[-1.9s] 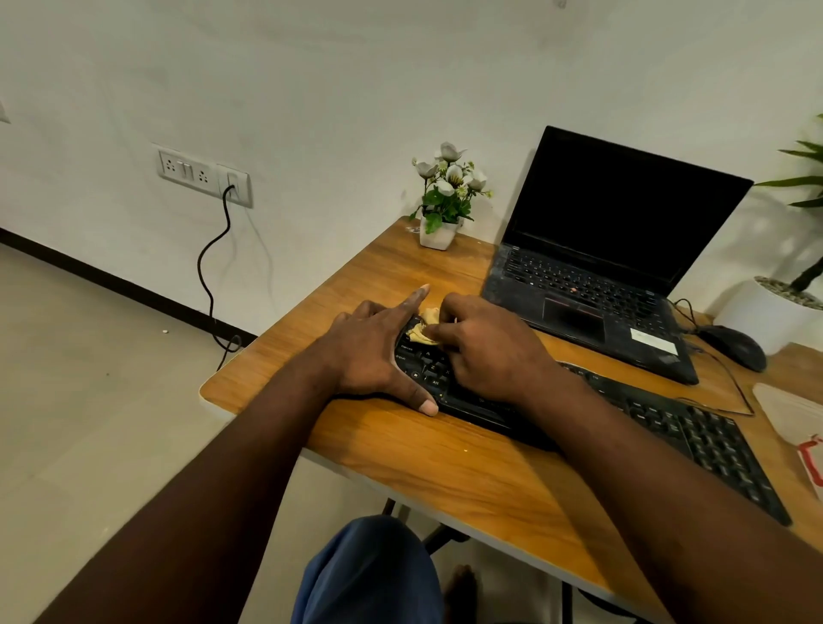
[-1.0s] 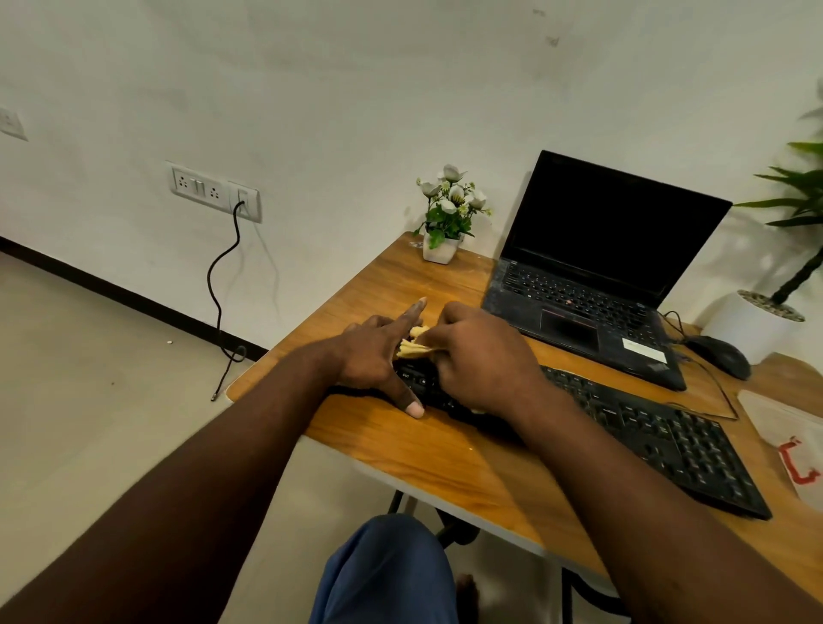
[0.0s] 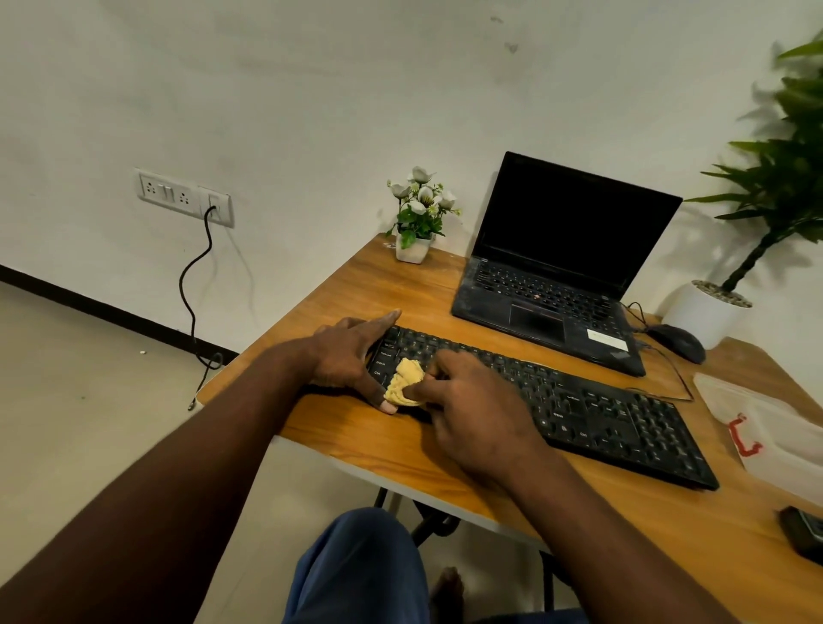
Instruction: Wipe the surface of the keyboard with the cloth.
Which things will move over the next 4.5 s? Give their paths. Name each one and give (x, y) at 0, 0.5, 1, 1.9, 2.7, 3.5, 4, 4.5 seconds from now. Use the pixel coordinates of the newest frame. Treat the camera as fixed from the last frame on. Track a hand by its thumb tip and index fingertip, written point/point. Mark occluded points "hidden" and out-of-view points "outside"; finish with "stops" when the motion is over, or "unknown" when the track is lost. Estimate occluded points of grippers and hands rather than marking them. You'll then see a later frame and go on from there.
yellow cleaning cloth: (406, 383) (500, 410) (497, 373) (514, 351) (434, 336) (430, 358) (414, 360) (439, 321)
left hand: (392, 409)/(396, 310) (426, 416)/(416, 309) (432, 412)/(412, 308) (433, 413)/(413, 309) (442, 420)/(419, 302) (441, 420)/(415, 299) (439, 422)/(415, 301) (453, 389)/(419, 306)
right hand: (416, 397)/(396, 373) (518, 438)/(497, 414) (522, 396)/(507, 369) (543, 355)/(515, 343) (449, 333)/(428, 321) (460, 363)/(428, 364) (430, 376)/(407, 359) (456, 322)/(438, 311)

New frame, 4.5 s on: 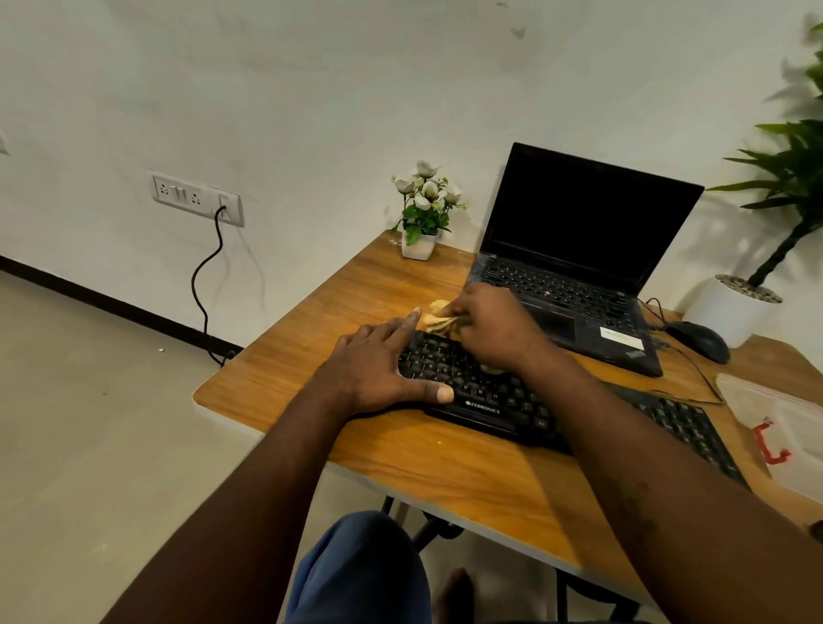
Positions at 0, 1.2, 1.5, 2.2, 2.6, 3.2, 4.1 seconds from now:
yellow cleaning cloth: (440, 319) (500, 322) (458, 332) (453, 369) (469, 365) (473, 344) (468, 398)
left hand: (450, 389)/(419, 304) (466, 401)/(439, 303) (467, 353)/(435, 300) (437, 313)/(426, 299) (434, 312)/(425, 301) (436, 316)/(427, 308) (442, 318)/(425, 312)
right hand: (458, 321)/(439, 309) (517, 323)/(502, 311) (464, 346)/(452, 324) (478, 382)/(439, 367) (485, 379)/(456, 357) (489, 352)/(468, 332) (492, 405)/(462, 393)

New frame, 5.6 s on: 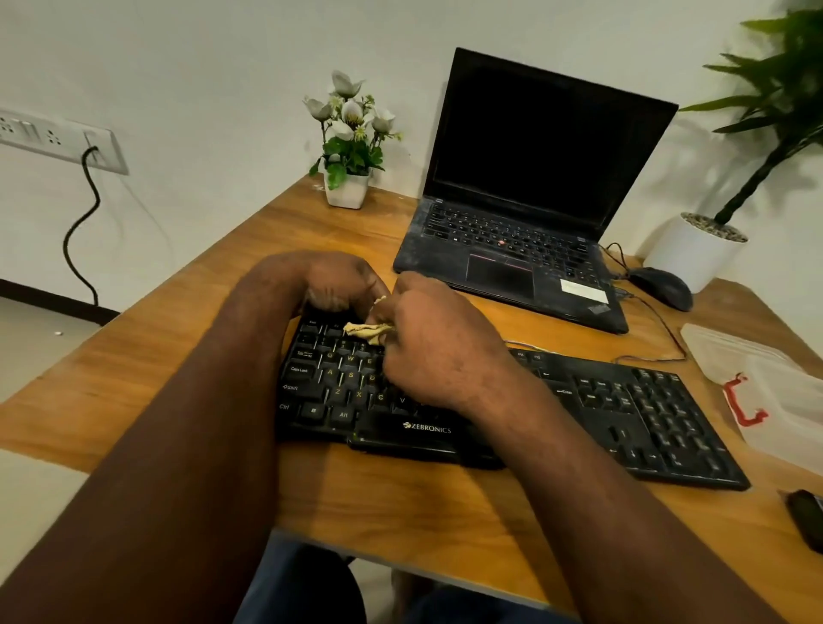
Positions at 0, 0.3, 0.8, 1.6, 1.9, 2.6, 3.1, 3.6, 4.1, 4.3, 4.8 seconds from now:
yellow cleaning cloth: (368, 331) (389, 333) (333, 331) (473, 355) (456, 353) (466, 335) (480, 344) (482, 341) (491, 345) (542, 347) (541, 360)
left hand: (360, 319)/(383, 327) (376, 322)/(390, 329) (362, 316)/(369, 330) (413, 340)/(399, 342) (428, 339)/(412, 345) (426, 339)/(409, 347) (430, 340)/(407, 347) (423, 338)/(409, 346) (424, 341)/(405, 346) (438, 338)/(407, 349) (447, 347)/(406, 351)
right hand: (386, 341)/(368, 317) (401, 343)/(378, 321) (353, 347)/(340, 335) (485, 350)/(463, 330) (465, 348)/(449, 331) (489, 338)/(469, 313) (506, 346)/(481, 316) (503, 340)/(479, 312) (512, 337)/(490, 323) (572, 345)/(542, 327) (571, 365)/(539, 342)

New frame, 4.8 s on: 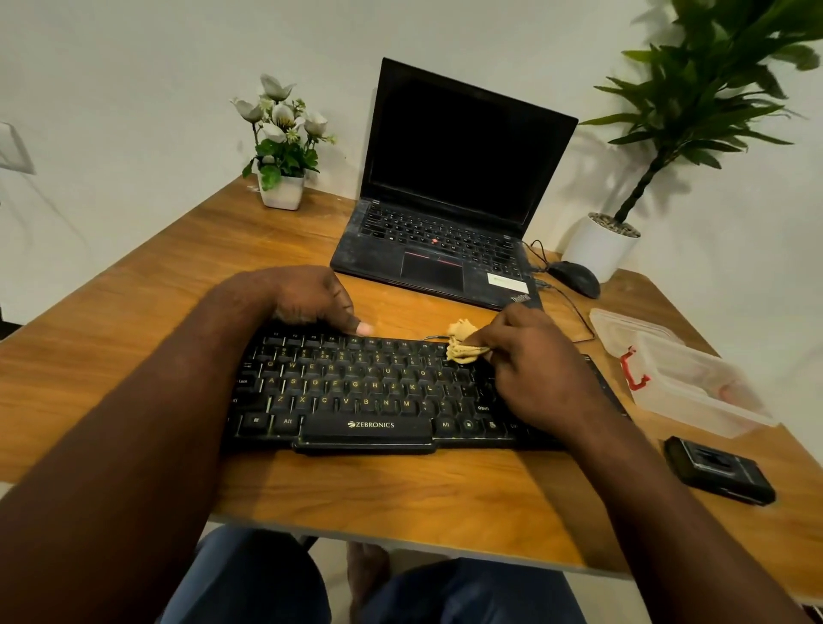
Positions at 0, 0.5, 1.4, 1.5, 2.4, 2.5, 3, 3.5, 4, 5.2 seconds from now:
yellow cleaning cloth: (465, 344) (489, 356) (508, 359) (488, 368) (344, 388) (408, 388) (437, 387) (317, 374) (485, 376) (469, 410)
left hand: (377, 335)/(343, 343) (368, 333)/(345, 342) (370, 440)/(322, 353) (377, 443)/(321, 340) (363, 448)/(268, 285) (368, 451)/(271, 284) (368, 450)/(273, 290) (364, 443)/(271, 291) (367, 443)/(279, 301) (433, 443)/(406, 342)
right hand: (490, 346)/(463, 328) (518, 363)/(492, 338) (528, 375)/(513, 337) (511, 384)/(499, 345) (364, 417)/(345, 367) (439, 408)/(411, 364) (470, 401)/(441, 368) (344, 382)/(319, 345) (506, 381)/(483, 357) (501, 423)/(472, 380)

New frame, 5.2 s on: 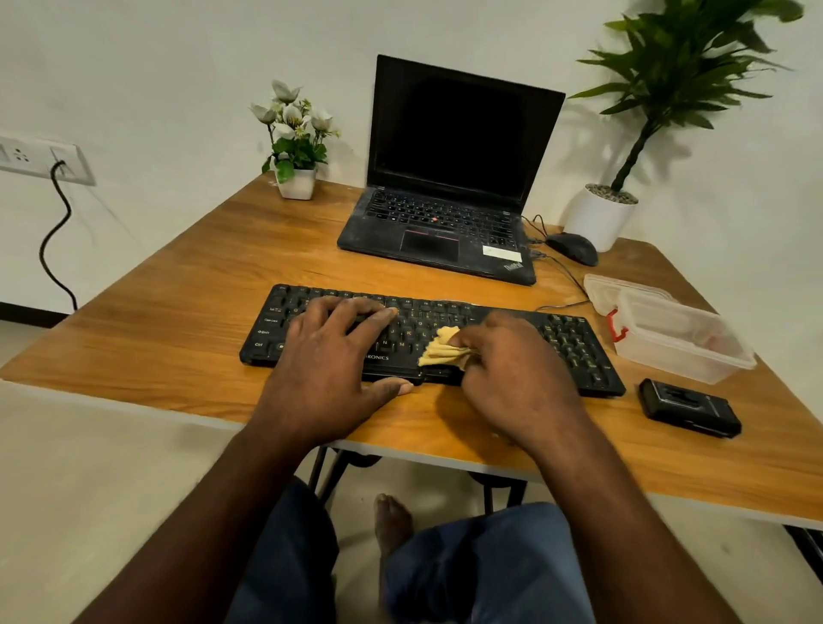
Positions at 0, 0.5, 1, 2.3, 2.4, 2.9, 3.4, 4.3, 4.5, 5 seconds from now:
yellow cleaning cloth: (445, 350) (496, 368) (509, 334) (509, 351) (506, 359) (602, 328) (546, 339) (579, 381) (581, 400) (559, 357)
left hand: (413, 376)/(391, 296) (414, 373)/(395, 297) (484, 380)/(466, 308) (485, 374)/(470, 299) (483, 374)/(469, 298) (492, 391)/(478, 323) (521, 388)/(508, 347) (522, 389)/(508, 350) (523, 388)/(509, 348) (520, 393)/(506, 354)
right hand: (471, 359)/(449, 327) (524, 385)/(495, 353) (533, 353)/(507, 328) (537, 361)/(505, 355) (530, 378)/(504, 367) (617, 328)/(594, 310) (561, 343)/(531, 328) (595, 386)/(555, 364) (594, 413)/(556, 390) (566, 368)/(550, 344)

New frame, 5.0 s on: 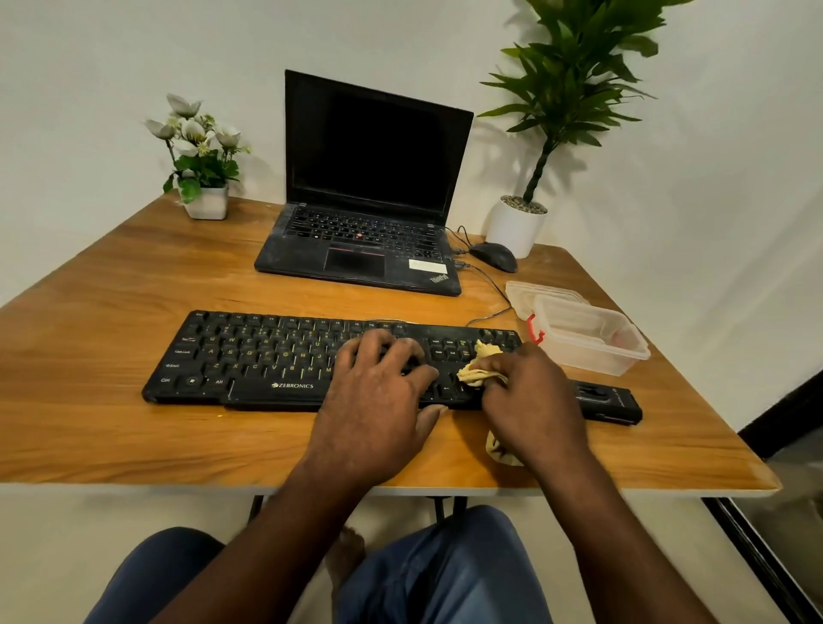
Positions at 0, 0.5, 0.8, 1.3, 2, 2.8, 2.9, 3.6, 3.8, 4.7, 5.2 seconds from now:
yellow cleaning cloth: (482, 368) (455, 322) (446, 327) (426, 333) (473, 320) (487, 328) (467, 341) (486, 345) (467, 340) (409, 323) (511, 382)
right hand: (490, 378)/(474, 355) (466, 330)/(453, 305) (455, 333)/(437, 311) (425, 370)/(414, 346) (490, 326)/(464, 313) (495, 336)/(478, 313) (465, 350)/(463, 334) (490, 349)/(475, 333) (468, 353)/(467, 338) (421, 336)/(403, 322) (526, 376)/(523, 351)

